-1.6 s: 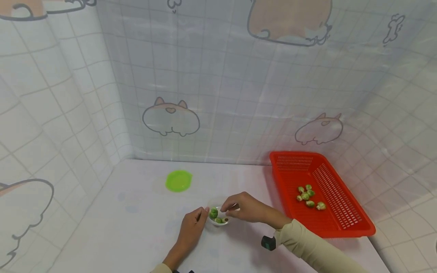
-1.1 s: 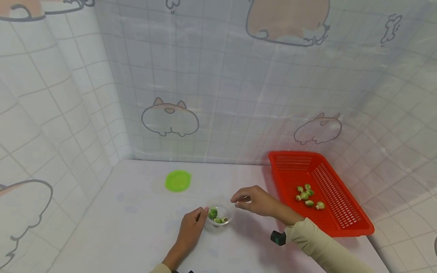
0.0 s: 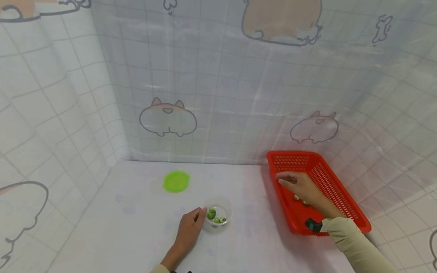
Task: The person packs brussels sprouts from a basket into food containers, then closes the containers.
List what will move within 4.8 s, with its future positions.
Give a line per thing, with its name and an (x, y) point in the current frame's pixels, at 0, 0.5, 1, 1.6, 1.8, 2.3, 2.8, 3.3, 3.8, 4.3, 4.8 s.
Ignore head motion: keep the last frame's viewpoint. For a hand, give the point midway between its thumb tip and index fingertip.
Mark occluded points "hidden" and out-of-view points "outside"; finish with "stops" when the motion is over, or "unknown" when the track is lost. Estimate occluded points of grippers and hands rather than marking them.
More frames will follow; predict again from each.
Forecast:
small pale brussels sprout: (305, 185) (305, 185) (305, 185) (305, 185) (305, 185) (304, 184) (303, 184) (303, 182) (301, 179) (298, 177) (297, 177)
right hand: (273, 181) (291, 178) (300, 180) (301, 183) (300, 185) (300, 186) (300, 185) (298, 182) (296, 179) (292, 177) (291, 177)

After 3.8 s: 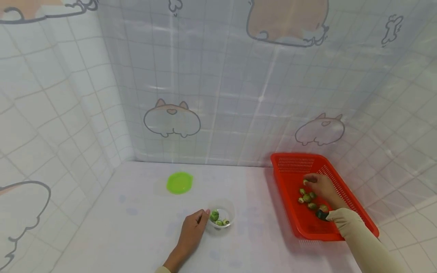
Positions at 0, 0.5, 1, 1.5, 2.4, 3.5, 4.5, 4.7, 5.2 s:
small pale brussels sprout: (305, 182) (302, 180) (301, 180) (296, 178) (282, 180) (251, 193) (223, 208) (221, 212) (221, 214)
right hand: (300, 181) (297, 180) (295, 180) (290, 178) (276, 181) (243, 193) (215, 210) (213, 213) (212, 216)

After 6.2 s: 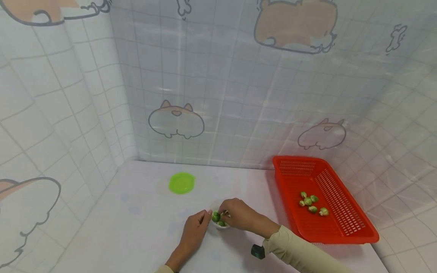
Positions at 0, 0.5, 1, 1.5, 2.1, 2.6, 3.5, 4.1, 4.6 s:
right hand: (213, 218) (218, 213) (233, 206) (259, 196) (284, 187) (295, 188) (298, 194) stops

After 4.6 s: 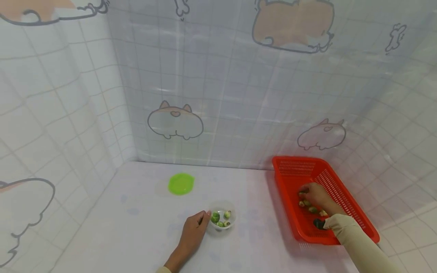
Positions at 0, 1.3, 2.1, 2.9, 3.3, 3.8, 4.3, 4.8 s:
light green brussels sprout: (301, 194) (299, 187) (292, 183) (267, 189) (252, 196) (234, 205) (222, 213) (221, 217)
right hand: (295, 196) (293, 187) (286, 183) (260, 189) (246, 197) (226, 207) (215, 216) (213, 220)

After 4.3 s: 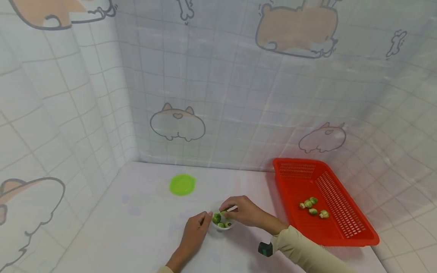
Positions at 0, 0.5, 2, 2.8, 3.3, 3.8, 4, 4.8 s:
right hand: (216, 216) (214, 220) (212, 222) (249, 201) (285, 189) (304, 188) (308, 189) (308, 200)

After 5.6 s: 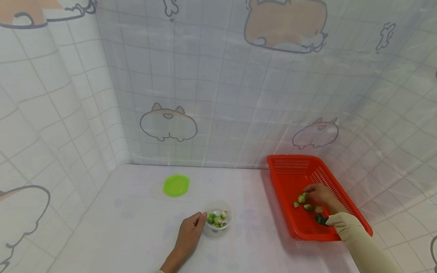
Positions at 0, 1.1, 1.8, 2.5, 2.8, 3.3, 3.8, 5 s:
green brussels sprout: (305, 194) (303, 188) (297, 185) (280, 190) (273, 194) (254, 200) (233, 207) (220, 213)
right hand: (301, 196) (298, 188) (291, 184) (275, 187) (266, 192) (248, 198) (226, 207) (212, 212)

